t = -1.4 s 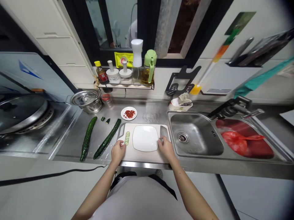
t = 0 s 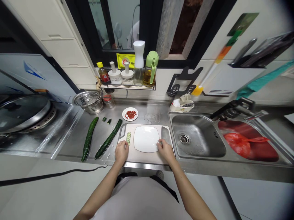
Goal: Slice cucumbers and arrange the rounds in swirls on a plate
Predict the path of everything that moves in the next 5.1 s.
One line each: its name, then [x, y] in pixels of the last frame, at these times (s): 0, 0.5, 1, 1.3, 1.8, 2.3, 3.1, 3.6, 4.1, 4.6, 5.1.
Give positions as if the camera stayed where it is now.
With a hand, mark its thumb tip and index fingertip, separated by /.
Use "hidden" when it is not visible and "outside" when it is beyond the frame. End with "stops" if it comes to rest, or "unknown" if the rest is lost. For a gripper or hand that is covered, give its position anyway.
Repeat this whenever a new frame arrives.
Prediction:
thin cucumber slice: [128, 144] [127, 144] [134, 143] [142, 134] [145, 131] [146, 130] [145, 137] [146, 130] stops
left hand: [126, 145]/[128, 145] [126, 145]/[128, 143] [133, 142]/[131, 139] [142, 134]/[139, 129] [145, 129]/[144, 132] [146, 130]/[144, 132] [146, 136]/[144, 137] [145, 130]/[145, 130] [145, 129]/[146, 127] stops
right hand: [159, 143]/[159, 141] [158, 143]/[157, 141] [150, 140]/[149, 139] [143, 135]/[143, 135] [148, 131]/[144, 130] [147, 131]/[147, 133] [147, 137]/[147, 139] [148, 131]/[148, 132] [148, 130]/[148, 131] stops

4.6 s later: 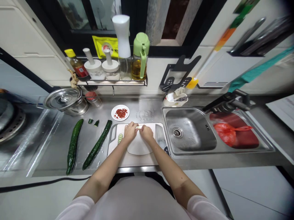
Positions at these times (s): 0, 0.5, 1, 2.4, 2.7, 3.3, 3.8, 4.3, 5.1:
thin cucumber slice: hidden hidden hidden hidden hidden [119, 146] [119, 146] [128, 148] [133, 145]
left hand: [138, 128]/[138, 126] [138, 128]/[139, 126] [138, 128]/[138, 126] [137, 128]/[137, 125] [124, 130]/[124, 126] [118, 150]/[116, 149] [118, 148]/[117, 148] [128, 149]/[126, 146] [134, 144]/[130, 138]
right hand: [141, 129]/[142, 129] [141, 129]/[142, 129] [141, 129]/[142, 129] [145, 129]/[145, 130] [150, 132]/[150, 134] [148, 141]/[149, 144] [149, 144]/[149, 146] [131, 147]/[130, 146] [136, 145]/[137, 146]

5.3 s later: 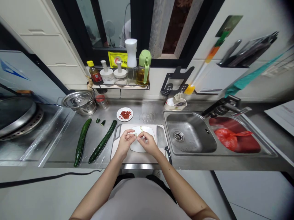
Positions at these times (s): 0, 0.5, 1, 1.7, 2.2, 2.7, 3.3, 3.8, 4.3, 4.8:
thin cucumber slice: [136, 137] [136, 136] [138, 138] [140, 135] [142, 130] stops
left hand: [137, 136]/[134, 131] [137, 136]/[134, 131] [138, 135]/[136, 130] [141, 136]/[139, 135] [140, 130]/[140, 130] [140, 129]/[141, 129] stops
right hand: [138, 138]/[138, 139] [137, 137]/[139, 139] [138, 137]/[139, 139] [142, 135]/[142, 137] [144, 129]/[143, 130] [144, 128]/[143, 129] [143, 128]/[144, 127] [144, 131]/[146, 130] [143, 131]/[146, 131] [145, 128]/[147, 129]

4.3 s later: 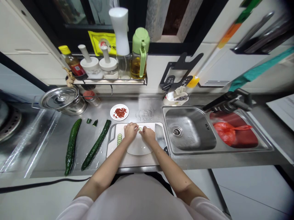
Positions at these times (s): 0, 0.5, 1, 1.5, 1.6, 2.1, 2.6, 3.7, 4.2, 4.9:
thin cucumber slice: hidden hidden [120, 144] [120, 144] [120, 144] [120, 144] [120, 144] [138, 138] [137, 139] [137, 141]
left hand: [137, 128]/[138, 128] [138, 128]/[138, 127] [137, 127]/[137, 128] [118, 140]/[117, 138] [116, 144]/[115, 142] [117, 149]/[116, 146] [118, 147]/[118, 148] [136, 141]/[136, 140] [135, 141]/[136, 140] [135, 144]/[136, 142]
right hand: [140, 131]/[143, 131] [142, 128]/[144, 129] [145, 129]/[146, 131] [154, 137]/[153, 140] [154, 138]/[153, 141] [154, 141]/[154, 142] [152, 142]/[151, 143] [138, 140]/[139, 141] [137, 140]/[138, 142] [138, 143]/[138, 145]

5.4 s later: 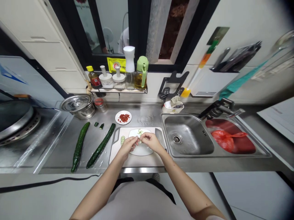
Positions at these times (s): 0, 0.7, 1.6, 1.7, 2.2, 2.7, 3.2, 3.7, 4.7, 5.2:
thin cucumber slice: [139, 140] [143, 142] [148, 140] stops
left hand: [139, 136]/[139, 141] [145, 140]/[141, 141] [147, 141]/[147, 140] [148, 141]/[147, 138] [148, 140]/[148, 140] [148, 140]/[148, 140] [149, 140]/[148, 140] [148, 140]/[148, 140] [146, 141]/[147, 139] [122, 152]/[123, 152]
right hand: [141, 138]/[141, 140] [144, 141]/[144, 142] [150, 141]/[151, 142] [151, 141]/[151, 142] [151, 142]/[154, 144] [152, 142]/[154, 143] [151, 143]/[154, 144] [150, 142]/[155, 144] [156, 141]/[158, 145] [155, 142]/[156, 146]

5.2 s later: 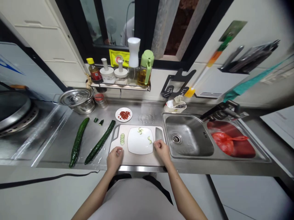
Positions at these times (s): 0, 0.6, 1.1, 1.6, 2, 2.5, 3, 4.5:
thin cucumber slice: [122, 143] [122, 143] [122, 141] [135, 136] [137, 137] stops
left hand: [122, 150]/[122, 149] [122, 143]/[120, 144] [123, 142]/[122, 141] [134, 136]/[134, 133] [136, 136]/[136, 135] [138, 139]/[138, 138] [136, 136]/[139, 144] [140, 140]/[138, 134]
right hand: [155, 141]/[156, 146] [154, 143]/[155, 146] [150, 144]/[152, 147] [136, 135]/[136, 135] [139, 136]/[139, 137] [139, 137]/[139, 139] [141, 138]/[140, 140] [140, 139]/[141, 142]

